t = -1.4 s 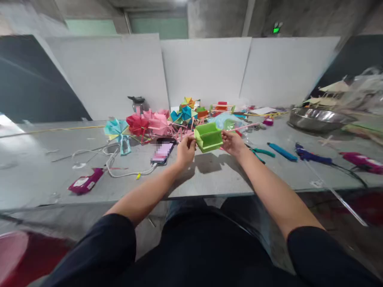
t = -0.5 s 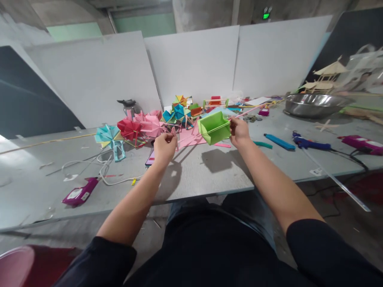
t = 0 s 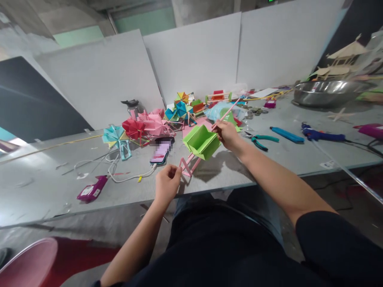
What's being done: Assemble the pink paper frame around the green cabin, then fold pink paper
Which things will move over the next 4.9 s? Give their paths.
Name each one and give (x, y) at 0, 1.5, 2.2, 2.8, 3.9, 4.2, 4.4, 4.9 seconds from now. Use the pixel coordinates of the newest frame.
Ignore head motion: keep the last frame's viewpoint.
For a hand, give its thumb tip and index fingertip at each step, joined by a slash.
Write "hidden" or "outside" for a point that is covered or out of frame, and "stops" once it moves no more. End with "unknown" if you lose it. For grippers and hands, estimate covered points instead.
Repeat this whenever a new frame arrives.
pink paper frame with green folded cabin: (202, 143) (187, 159) (189, 159) (188, 159) (190, 160) (190, 160) (189, 157) (188, 155)
left hand: (182, 167)/(181, 174) (177, 170)/(179, 178) (183, 173)/(187, 179) (181, 171)/(180, 180) (182, 175)/(182, 182) (183, 174)/(182, 182) (178, 171)/(175, 181) (173, 171)/(168, 170)
right hand: (211, 118)/(213, 127) (199, 135)/(205, 138) (194, 144)/(199, 146) (205, 135)/(208, 132) (212, 133)/(211, 129) (208, 135)/(207, 132) (209, 134)/(208, 133) (207, 140)/(208, 137)

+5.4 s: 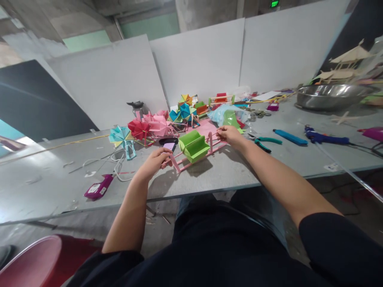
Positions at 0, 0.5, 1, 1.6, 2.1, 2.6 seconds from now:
pink paper frame with green folded cabin: (194, 147) (199, 140) (204, 135) (201, 134) (201, 143) (203, 145)
left hand: (172, 155)/(172, 155) (180, 144)/(178, 148) (187, 140)/(183, 146) (187, 147)/(181, 151) (187, 166)/(192, 170) (192, 168)/(190, 170)
right hand: (213, 133)/(217, 132) (218, 128)/(223, 127) (216, 124)/(225, 127) (218, 124)/(223, 120) (221, 130)/(221, 126) (218, 131)/(220, 127)

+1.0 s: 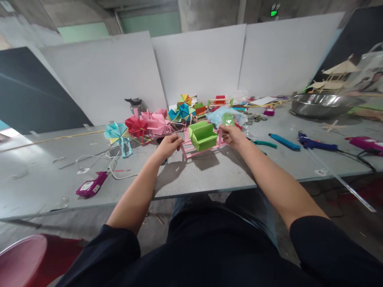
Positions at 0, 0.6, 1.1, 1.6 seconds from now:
pink paper frame with green folded cabin: (202, 136) (200, 135) (200, 144) (202, 146)
left hand: (185, 140)/(181, 146) (185, 148)/(179, 151) (185, 166)/(189, 170) (189, 168)/(187, 170)

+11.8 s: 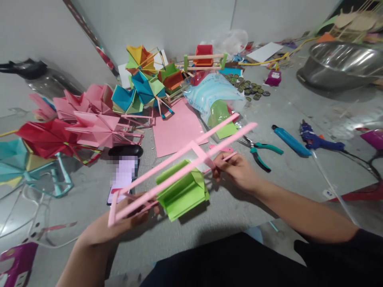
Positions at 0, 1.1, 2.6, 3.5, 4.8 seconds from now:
pink paper frame with green folded cabin: (181, 183) (177, 180) (177, 183) (168, 170) (158, 169)
left hand: (148, 215)/(154, 210) (153, 198)/(150, 204) (154, 200)/(152, 213) (150, 191)/(146, 196) (134, 193)/(134, 205)
right hand: (213, 162)/(215, 171) (210, 171)/(209, 170) (209, 168)/(208, 174) (218, 162)/(221, 154) (221, 152)/(231, 165)

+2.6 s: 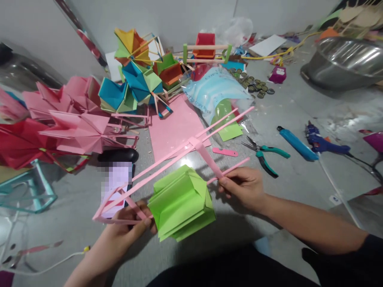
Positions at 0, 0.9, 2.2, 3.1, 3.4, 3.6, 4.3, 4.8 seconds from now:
pink paper frame with green folded cabin: (181, 195) (169, 179) (158, 180) (166, 188) (169, 193) (160, 190) (155, 177) (157, 178)
left hand: (154, 216)/(153, 230) (149, 205)/(144, 210) (131, 211)/(131, 223) (142, 211)/(141, 219) (143, 218)/(138, 224) (135, 224)/(133, 223) (134, 216)/(132, 218) (133, 214)/(130, 225)
right hand: (217, 180)/(216, 184) (226, 172)/(229, 161) (231, 161)/(239, 173) (211, 170)/(210, 169) (221, 167)/(224, 168) (233, 143)/(236, 153) (213, 170)/(218, 168) (207, 171)/(211, 163)

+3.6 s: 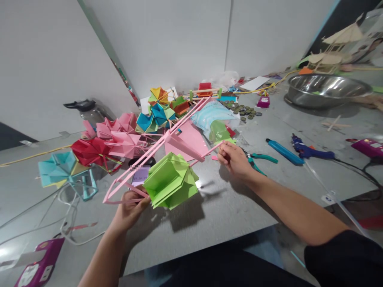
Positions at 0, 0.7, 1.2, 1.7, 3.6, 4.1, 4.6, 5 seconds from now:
pink paper frame with green folded cabin: (170, 175) (167, 171) (168, 171) (168, 171) (181, 190) (182, 194) (177, 190) (184, 193)
blue hot glue gun: (308, 151) (308, 151) (308, 151) (308, 151) (308, 151) (279, 155) (240, 161) (234, 168)
left hand: (153, 196)/(150, 203) (152, 194)/(150, 199) (151, 193)/(148, 202) (152, 193)/(149, 202) (152, 203)/(153, 204) (147, 209)/(141, 220) (141, 202)/(146, 204) (151, 204)/(155, 204)
right hand: (218, 145)/(224, 154) (207, 165)/(212, 166) (205, 170)/(209, 164) (206, 165)/(208, 164) (317, 156)/(321, 142) unknown

